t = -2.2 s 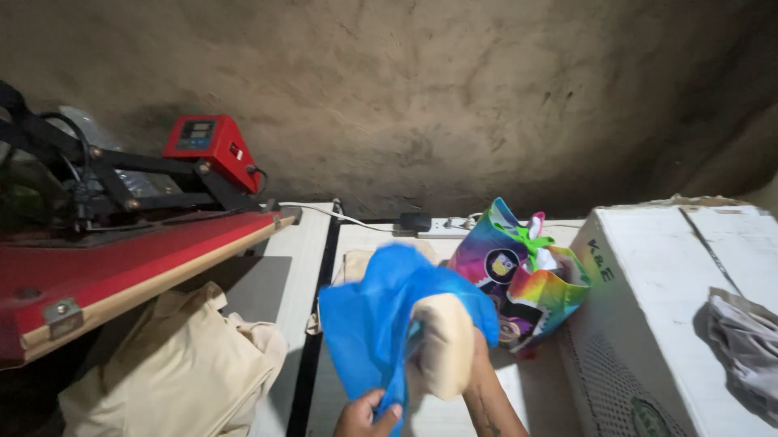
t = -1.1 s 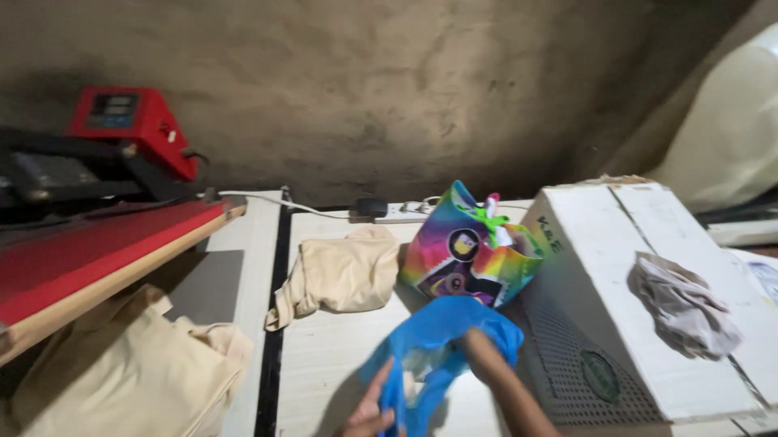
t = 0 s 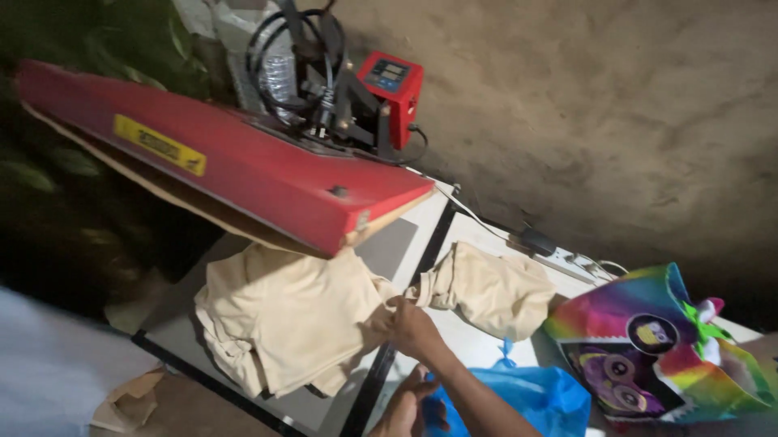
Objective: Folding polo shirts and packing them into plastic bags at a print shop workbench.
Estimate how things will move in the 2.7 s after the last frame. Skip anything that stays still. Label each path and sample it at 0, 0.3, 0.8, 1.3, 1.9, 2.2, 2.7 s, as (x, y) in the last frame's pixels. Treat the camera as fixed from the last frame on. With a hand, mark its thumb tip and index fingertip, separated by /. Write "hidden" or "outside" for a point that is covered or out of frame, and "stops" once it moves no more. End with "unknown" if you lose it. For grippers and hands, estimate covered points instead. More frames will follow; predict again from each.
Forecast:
blue plastic bag: (523, 401) (515, 390) (469, 377) (454, 402) (542, 396) outside (504, 418)
cream polo shirt: (304, 313) (285, 309) (326, 319) (387, 280) (516, 394) outside (630, 369)
left hand: (436, 381)/(437, 357) (419, 384)/(420, 353) (382, 366)/(397, 356) (390, 369)/(405, 367) (474, 416)/(482, 393) outside/(516, 404) (444, 401)/(415, 324)
right hand: (370, 325)/(393, 306) (373, 323)/(367, 328) (387, 286)/(409, 272) (454, 278)/(428, 271) outside/(600, 383) outside/(537, 403) (573, 383)/(561, 345)

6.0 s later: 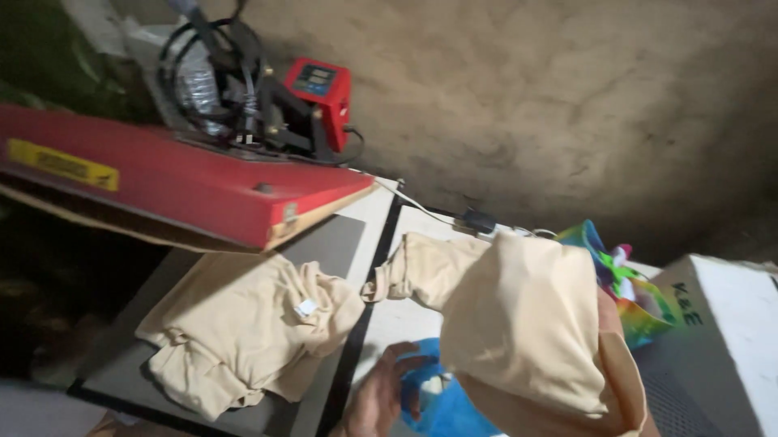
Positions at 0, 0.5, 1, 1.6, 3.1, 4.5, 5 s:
blue plastic bag: (440, 398) hidden hidden (462, 418) (498, 412) hidden hidden
cream polo shirt: (535, 334) (477, 360) (493, 398) (512, 351) hidden hidden hidden
cream polo shirt: (243, 330) (243, 330) (243, 330) (243, 330) (243, 330) (232, 321) (227, 324)
right hand: (534, 288)/(509, 272) (536, 323)/(513, 286) (462, 397)/(475, 338) (501, 395)/(492, 365) (447, 390)/(440, 374) (254, 275)/(250, 250) (240, 272)/(244, 237)

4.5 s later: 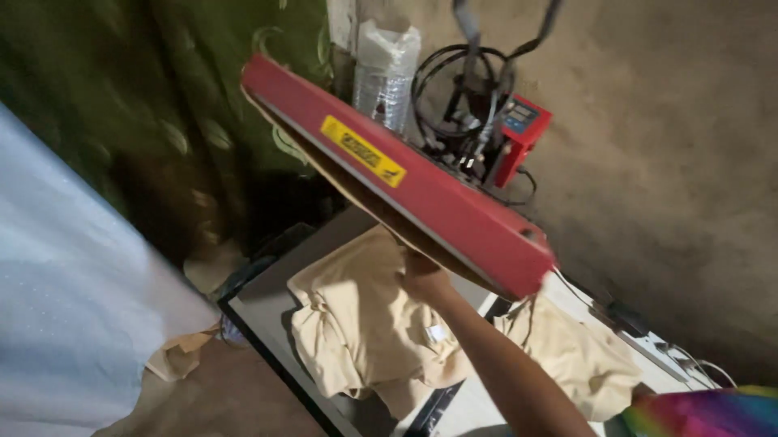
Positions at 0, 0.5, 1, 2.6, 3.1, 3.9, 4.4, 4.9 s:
cream polo shirt: (371, 316) (370, 318) (471, 363) hidden outside outside outside outside
right hand: (394, 281)/(398, 257) (387, 274)/(399, 244) (525, 327)/(516, 328) unknown

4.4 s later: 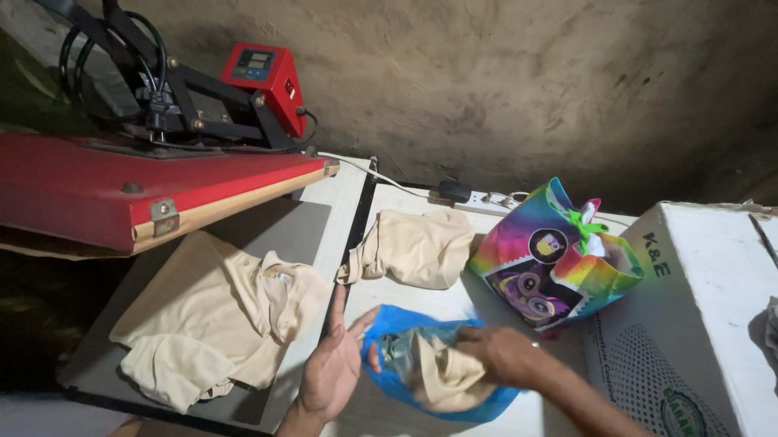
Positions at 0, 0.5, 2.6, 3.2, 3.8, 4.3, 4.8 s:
blue plastic bag: (425, 367) (469, 370) hidden (503, 354) (507, 397) (461, 362) (476, 352)
cream polo shirt: (447, 370) (422, 373) hidden hidden hidden hidden hidden
cream polo shirt: (213, 318) (213, 318) (245, 316) (424, 339) (433, 353) (541, 312) (445, 365)
left hand: (336, 327)/(340, 285) (365, 333)/(386, 296) unknown
right hand: (471, 378)/(456, 355) (435, 389)/(414, 380) (284, 259)/(268, 256) (468, 367)/(444, 341) (460, 356)/(473, 301) (581, 312)/(547, 291) (457, 387)/(443, 360)

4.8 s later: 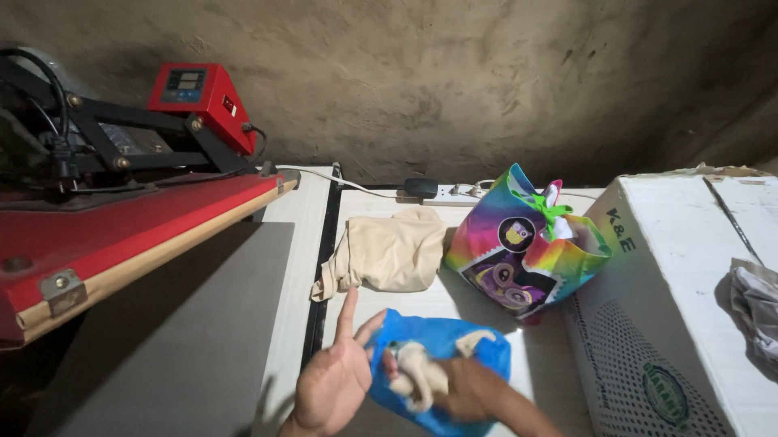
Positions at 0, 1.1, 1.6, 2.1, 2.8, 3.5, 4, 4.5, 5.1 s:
blue plastic bag: (440, 364) (428, 371) (458, 376) (479, 383) (435, 384) (426, 371) (431, 359) (432, 356) (419, 371)
left hand: (332, 342)/(353, 289) (356, 349)/(342, 297) (377, 362)/(375, 363) (441, 394)/(440, 351) (387, 360)/(396, 340) (375, 344)/(365, 334) (430, 417)/(436, 411) (420, 434)/(413, 426) (362, 375)/(344, 354)
right hand: (434, 398)/(418, 369) (528, 416)/(525, 395) (551, 391)/(545, 374) (536, 360)/(529, 342) (527, 383)/(504, 339) (457, 294)/(452, 290) (474, 267)/(475, 264) (460, 279)/(456, 274) (513, 330)/(514, 326)

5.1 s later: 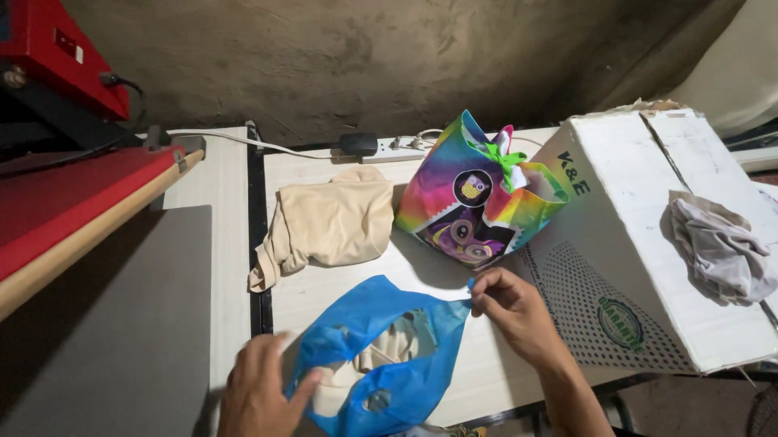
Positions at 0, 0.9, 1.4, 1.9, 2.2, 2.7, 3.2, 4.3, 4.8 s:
blue plastic bag: (379, 356) (366, 346) (371, 343) (368, 343) (366, 342) (366, 339) (368, 337) (368, 328) (370, 328)
left hand: (314, 370)/(289, 349) (312, 350)/(315, 351) (333, 342)/(330, 348) (327, 346)/(328, 349) (327, 346)/(326, 346) (328, 343)/(327, 348) (331, 339)/(320, 349) (368, 356)/(363, 343) (360, 337)/(370, 330)
right hand: (475, 297)/(475, 294) (475, 307)/(482, 313) (467, 322)/(471, 325) (467, 289)/(475, 289) (463, 287)/(470, 289) (465, 295)/(469, 297) (501, 387)/(501, 378) (376, 326)/(372, 316) (376, 326)/(371, 315)

